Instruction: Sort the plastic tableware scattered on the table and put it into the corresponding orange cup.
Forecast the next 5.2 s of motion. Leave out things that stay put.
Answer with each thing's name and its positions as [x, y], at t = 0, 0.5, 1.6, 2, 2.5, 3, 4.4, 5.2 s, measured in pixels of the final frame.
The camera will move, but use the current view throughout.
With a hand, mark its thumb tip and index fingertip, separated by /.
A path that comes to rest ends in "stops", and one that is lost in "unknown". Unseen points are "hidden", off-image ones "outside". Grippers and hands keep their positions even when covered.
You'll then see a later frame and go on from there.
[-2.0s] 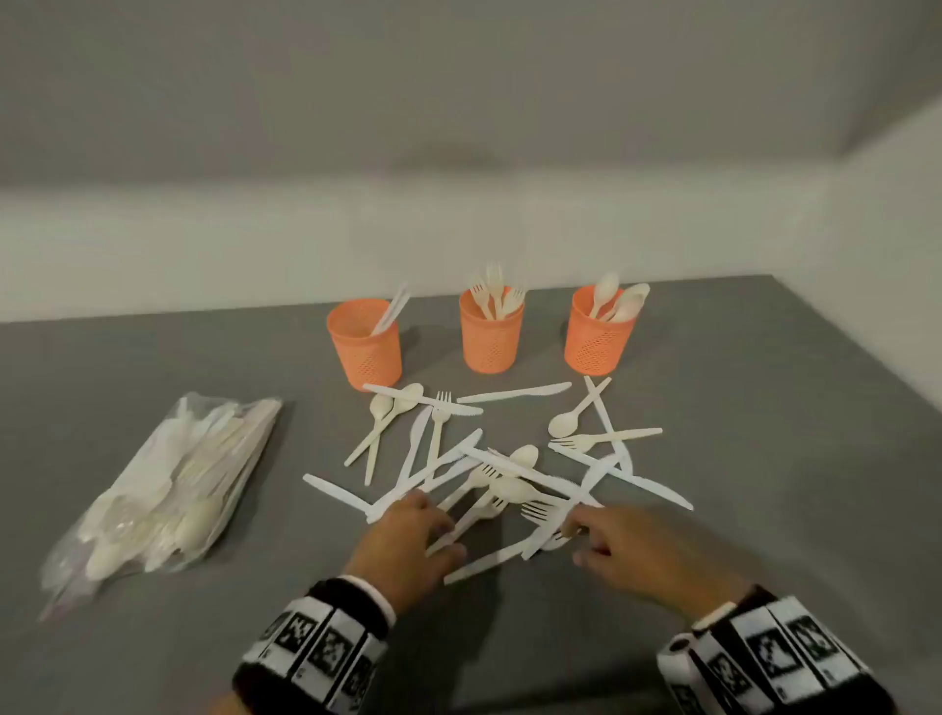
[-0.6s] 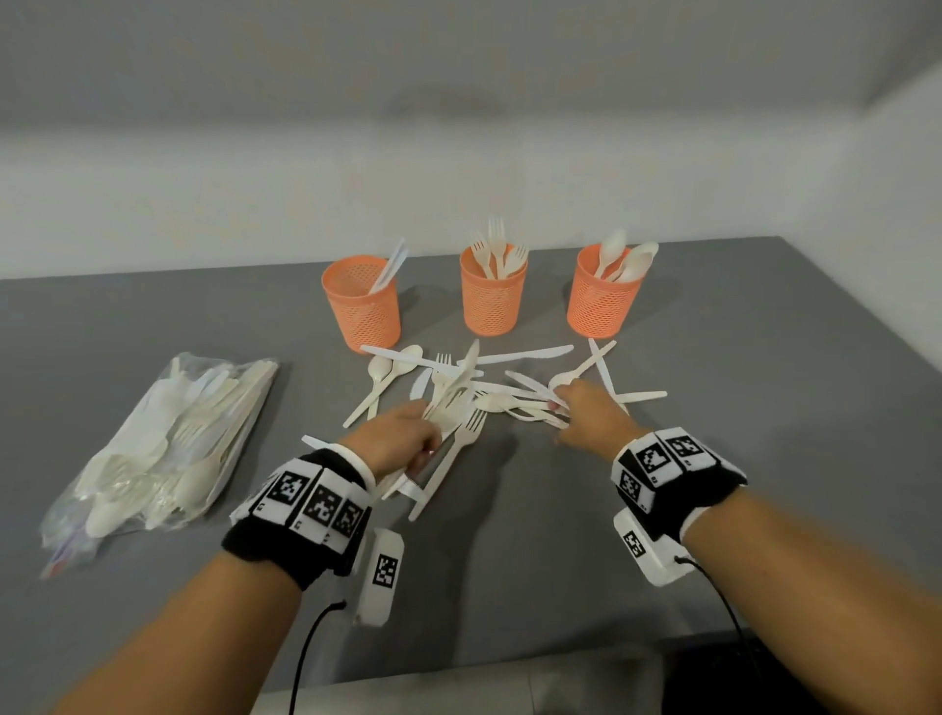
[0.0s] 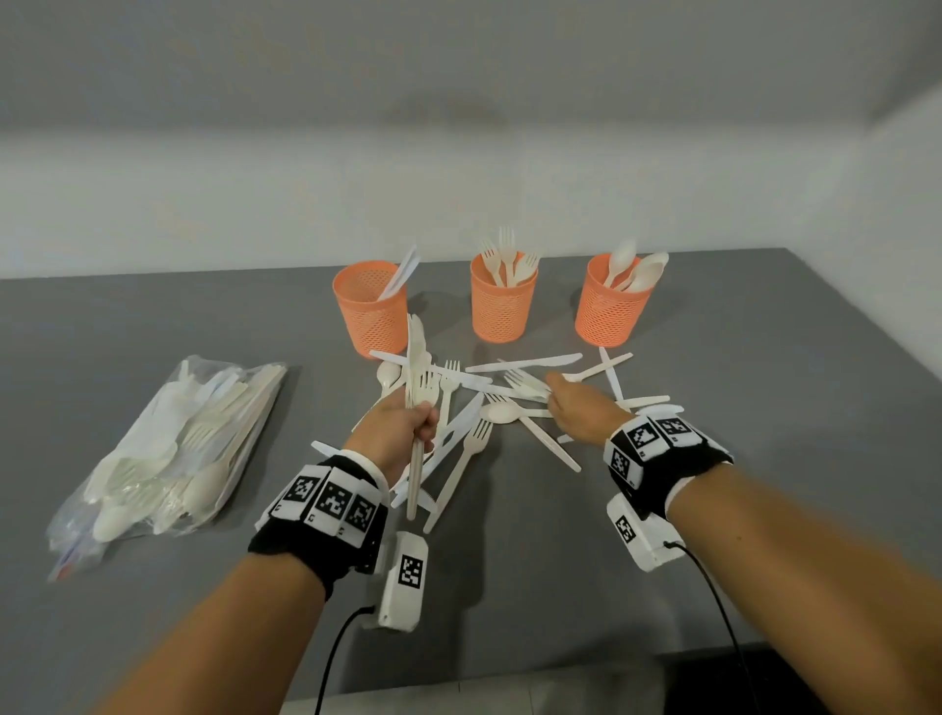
bunch of mixed white plastic cutlery: [418, 395] [414, 393] [444, 375] [443, 374] [434, 391] [450, 395] [352, 368] [340, 377]
white plastic spoon: [596, 369] [596, 369] [596, 369] [596, 369] [615, 385] [648, 401] hidden hidden
white plastic fork: [636, 402] [636, 402] [636, 402] [636, 402] [634, 392] [657, 391] hidden hidden
white plastic knife: [611, 377] [611, 377] [611, 377] [611, 377] [614, 414] [652, 427] hidden hidden
white plastic knife: [655, 411] [655, 411] [617, 433] [606, 350] [621, 384] [629, 414] hidden hidden
white plastic knife: [525, 363] [525, 363] [525, 363] [525, 363] [525, 363] [525, 363] [533, 396] [542, 402]
left hand: [424, 408]/[438, 405] [458, 391]/[442, 412] [473, 356]/[474, 371] [469, 359]/[472, 367] [457, 377]/[460, 387] [483, 385]/[478, 401] [378, 348]/[382, 365] [372, 356]/[373, 369]
right hand: [547, 397]/[553, 400] [509, 379]/[522, 375] [644, 423]/[646, 431] [628, 371]/[612, 332] [641, 405]/[627, 381] [670, 441]/[658, 425] [557, 379]/[570, 392] [558, 420]/[565, 425]

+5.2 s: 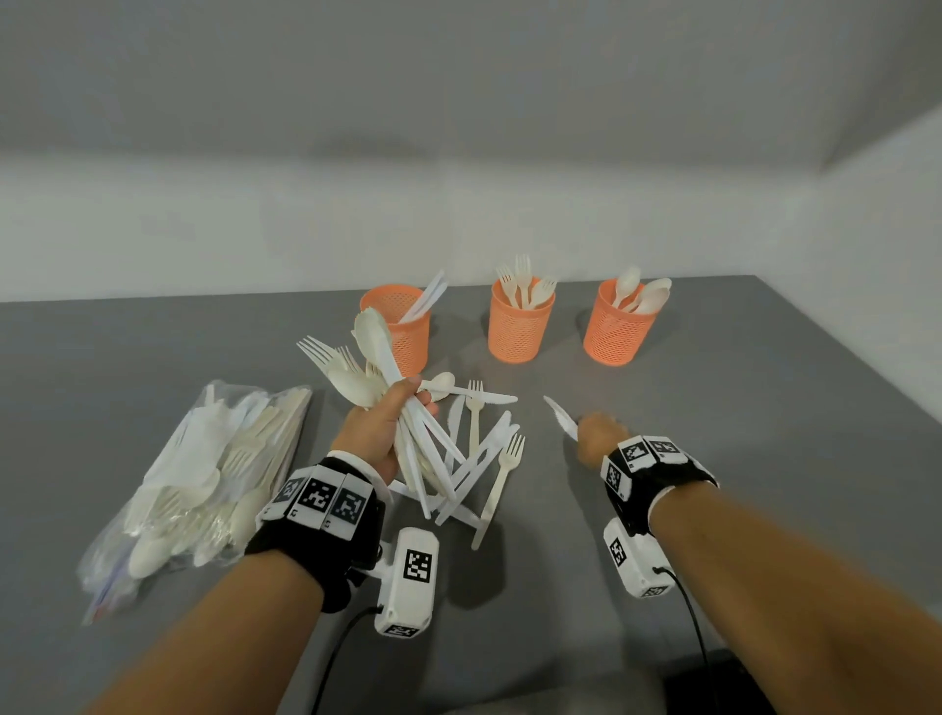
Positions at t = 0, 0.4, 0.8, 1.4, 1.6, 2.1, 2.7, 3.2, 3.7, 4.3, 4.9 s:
bunch of mixed white plastic cutlery: [389, 398] [355, 404] [359, 408] [366, 385] [357, 370] [347, 370] [387, 354] [386, 360] [388, 365] [368, 361] [357, 357]
bunch of white plastic knives: [480, 464] [480, 464] [485, 469] [493, 349] [450, 214] [404, 283] [426, 287] stops
pair of white plastic knives: hidden hidden hidden hidden hidden hidden hidden [471, 354] [442, 346] [425, 348] [446, 359]
white plastic knife: [564, 419] [530, 389] [473, 412] hidden hidden hidden hidden hidden hidden hidden hidden
left hand: [420, 377]/[422, 389] [392, 387]/[393, 402] [398, 388]/[399, 412] [394, 364]/[399, 380] [384, 353]/[391, 368] [377, 356]/[382, 375] [420, 349]/[422, 341] [427, 357]/[422, 353] [423, 355]/[426, 346] [394, 343]/[404, 340] [380, 334]/[393, 343]
right hand: [582, 435]/[587, 440] [542, 418]/[540, 416] [483, 434]/[492, 417] [480, 326]/[477, 319] [440, 216]/[429, 220] [389, 268]/[390, 260] [395, 345]/[402, 351] [445, 295]/[435, 303] [416, 364]/[411, 351] [400, 346]/[388, 330] [420, 388]/[432, 393]

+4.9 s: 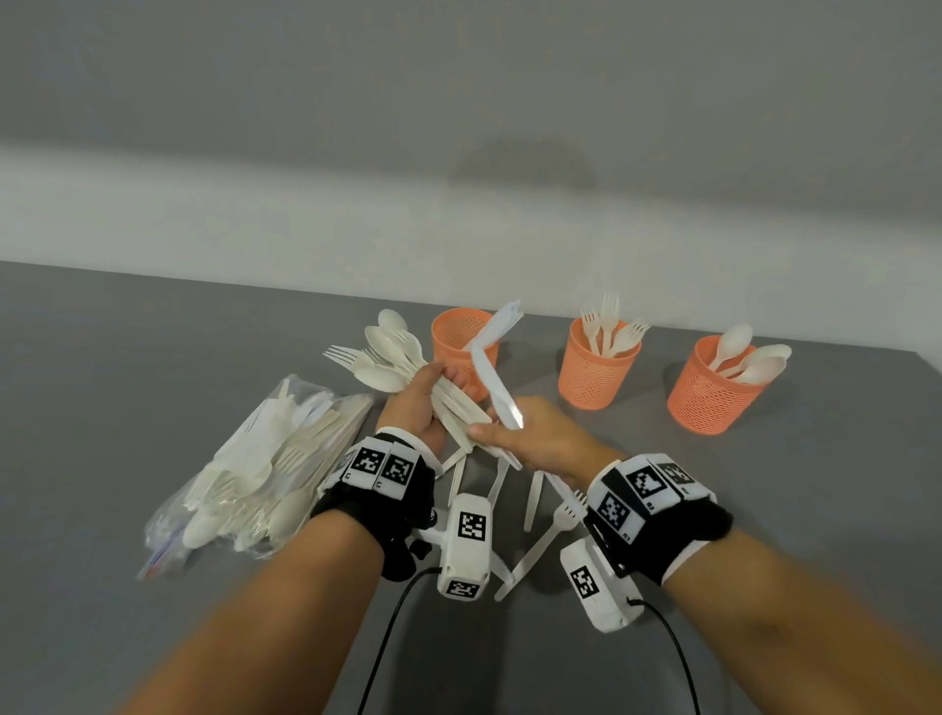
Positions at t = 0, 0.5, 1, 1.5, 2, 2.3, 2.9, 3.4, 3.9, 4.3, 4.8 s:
bunch of mixed white plastic cutlery: [415, 380] [378, 367] [400, 372] [400, 360] [427, 360] [453, 363] [504, 338] [507, 358] [510, 361] [517, 354] [504, 353]
pair of white plastic knives: [500, 401] [553, 423] [518, 194] hidden hidden hidden hidden hidden hidden hidden hidden
bunch of white plastic forks: hidden hidden hidden hidden hidden [514, 349] [534, 323] [564, 344] [551, 329] [566, 366] [571, 365]
left hand: [442, 361]/[452, 373] [404, 354]/[404, 364] [433, 368]/[432, 380] [437, 359]/[435, 370] [459, 367]/[464, 371] [502, 350]/[510, 359] [523, 388]/[526, 357] [537, 391]/[512, 360] [529, 395]/[503, 371] [539, 379]/[528, 332] [518, 359]/[520, 333]
right hand: [468, 426]/[479, 435] [536, 432]/[558, 450] [497, 214]/[488, 229] [470, 278]/[474, 265] [441, 338]/[453, 345] [531, 307]/[522, 311] [473, 349]/[507, 307] [537, 306]/[517, 317] [511, 340]/[531, 356] [538, 326]/[530, 341] [558, 313]/[540, 311]

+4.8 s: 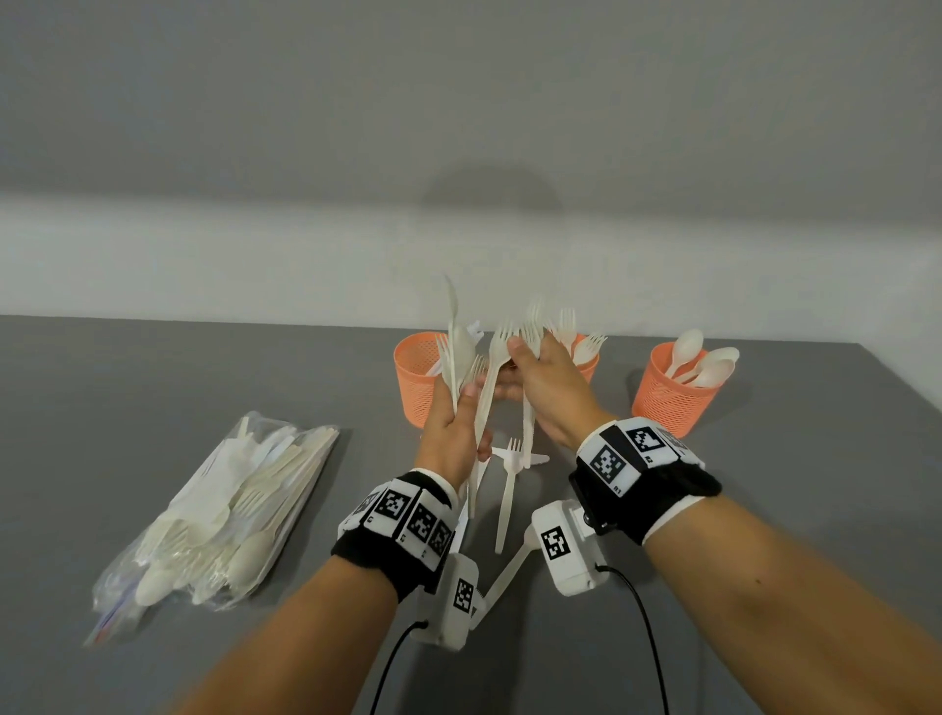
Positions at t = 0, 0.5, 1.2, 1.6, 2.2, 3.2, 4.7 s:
bunch of mixed white plastic cutlery: [461, 376] [454, 372] [471, 367] [477, 360] [475, 379] [471, 365] [486, 364]
bunch of white plastic forks: [527, 383] [522, 414] [536, 409] [548, 402] [530, 392] [605, 284] [573, 333]
left hand: [474, 381]/[476, 355] [465, 387]/[480, 380] [481, 377]/[497, 371] [484, 364]/[503, 368] [493, 393]/[506, 389] [476, 369]/[490, 384] [490, 369]/[508, 383]
right hand: [510, 334]/[493, 333] [487, 361]/[492, 404] [493, 385]/[504, 399] [529, 358]/[516, 356] [515, 354]/[511, 351] [589, 256]/[594, 258] [590, 308]/[591, 310]

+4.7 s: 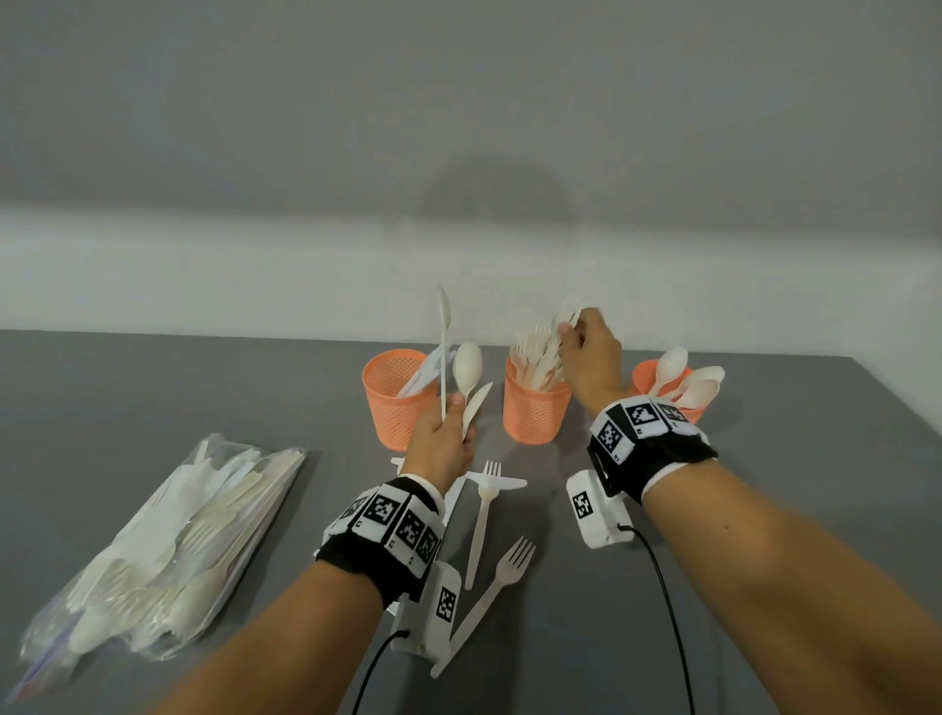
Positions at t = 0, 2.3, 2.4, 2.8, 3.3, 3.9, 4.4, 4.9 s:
bunch of mixed white plastic cutlery: [461, 383] [671, 373] stops
white plastic fork: [483, 519] [483, 519] [483, 519] [483, 519] [477, 535] [498, 511] [516, 503] [532, 506]
white plastic fork: [486, 601] [486, 601] [486, 601] [550, 613] [487, 502] [493, 513] [512, 510] [528, 512]
white plastic knife: hidden [384, 594] [384, 594] [409, 638] [404, 515] [489, 459] [438, 452] [442, 461]
white plastic knife: [474, 478] [474, 478] [474, 478] [474, 478] [474, 478] [483, 479] [439, 471] [448, 477]
white plastic knife: [437, 540] [437, 540] [437, 540] [437, 540] [437, 540] [480, 519] [498, 504] [524, 502]
white plastic spoon: hidden [413, 494] [413, 494] [413, 494] [413, 494] [427, 491] [437, 488] [436, 495]

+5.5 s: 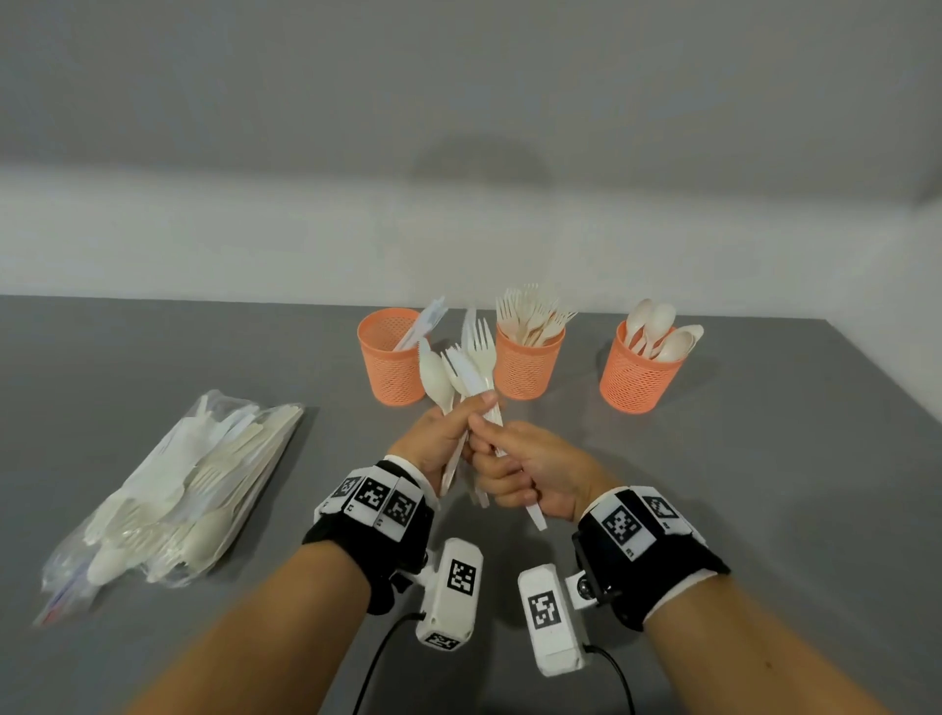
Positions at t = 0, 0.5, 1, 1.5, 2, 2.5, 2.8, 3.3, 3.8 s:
white plastic fork: [489, 386] [465, 387] [449, 356] [442, 362] [402, 375] [360, 388] [355, 376] [366, 373] [428, 352]
white plastic fork: [474, 398] [459, 390] hidden hidden hidden [356, 390] [352, 382] [360, 379] [417, 359]
white plastic knife: [468, 346] [470, 338] [471, 331] [462, 354] [468, 304] hidden hidden hidden hidden
white plastic knife: hidden hidden hidden [473, 351] [481, 283] hidden hidden hidden hidden
white plastic knife: [493, 420] [484, 370] [503, 303] [509, 337] [545, 251] [421, 271] [410, 226] [388, 324] hidden
white plastic spoon: [440, 391] [444, 377] [459, 360] [464, 391] [408, 395] [331, 386] [314, 373] [315, 369] [372, 356]
white plastic spoon: hidden hidden hidden hidden [394, 378] [350, 370] [323, 364] [330, 363] [385, 347]
left hand: [502, 391]/[503, 415] [486, 379]/[493, 383] [466, 391]/[468, 382] [443, 405]/[436, 380] [391, 417]/[389, 400] [353, 386]/[370, 392] [345, 369]/[365, 373] [356, 360]/[377, 360] [411, 343]/[440, 361]
right hand: [469, 409]/[487, 445] [499, 394]/[494, 410] [454, 343]/[484, 336] [476, 338]/[478, 341] [507, 259]/[514, 266] [398, 277]/[419, 280] [403, 218]/[380, 233] [410, 281]/[399, 277] [398, 332]/[397, 334]

